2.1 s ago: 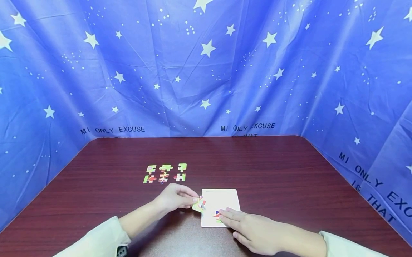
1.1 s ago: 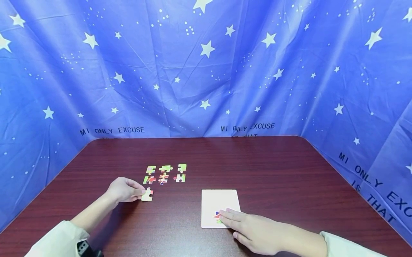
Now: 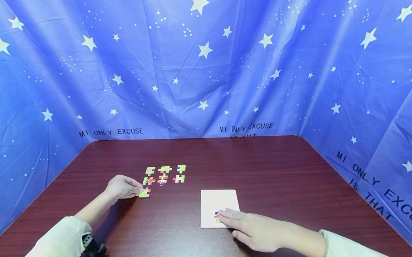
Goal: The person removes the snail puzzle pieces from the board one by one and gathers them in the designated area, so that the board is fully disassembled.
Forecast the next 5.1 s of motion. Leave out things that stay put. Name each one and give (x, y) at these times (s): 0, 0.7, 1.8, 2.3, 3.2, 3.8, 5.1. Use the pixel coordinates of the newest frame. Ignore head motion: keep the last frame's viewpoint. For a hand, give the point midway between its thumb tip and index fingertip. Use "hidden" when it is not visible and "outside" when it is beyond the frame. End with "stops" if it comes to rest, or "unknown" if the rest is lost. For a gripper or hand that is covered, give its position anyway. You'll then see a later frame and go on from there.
edge puzzle piece with red and blue snail shell: (219, 217) (219, 217) (219, 217) (219, 217) (222, 217) (220, 216) (181, 199)
left hand: (144, 192) (144, 191) (205, 203) (219, 211) (222, 215) (218, 216) (178, 197)
right hand: (227, 227) (227, 228) (237, 229) stops

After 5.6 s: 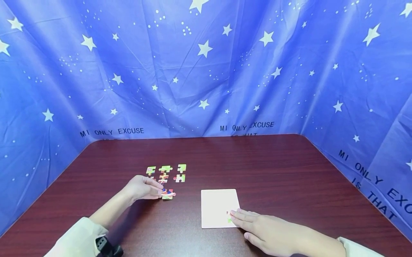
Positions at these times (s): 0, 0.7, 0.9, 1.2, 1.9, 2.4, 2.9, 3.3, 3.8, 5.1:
edge puzzle piece with red and blue snail shell: (167, 194) (160, 192) stops
green and pink corner puzzle piece: (230, 218) (230, 218) (230, 218) (230, 218) (230, 218) (230, 218) (230, 218) (232, 217) (231, 216) (190, 197)
left hand: (164, 193) (155, 193) (155, 192) (161, 189) (207, 211) (226, 216) (229, 216) (230, 214) (232, 215) (191, 192)

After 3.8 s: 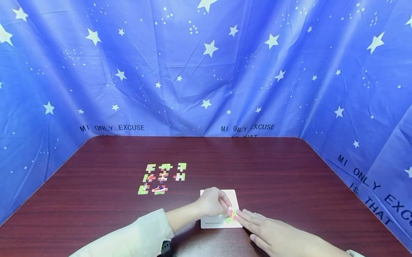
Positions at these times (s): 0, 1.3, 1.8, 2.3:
green and pink corner puzzle piece: (232, 216) (191, 196) (175, 191) hidden
left hand: (232, 215) (192, 191) (177, 185) unknown
right hand: (245, 229) (229, 222) (222, 214) unknown

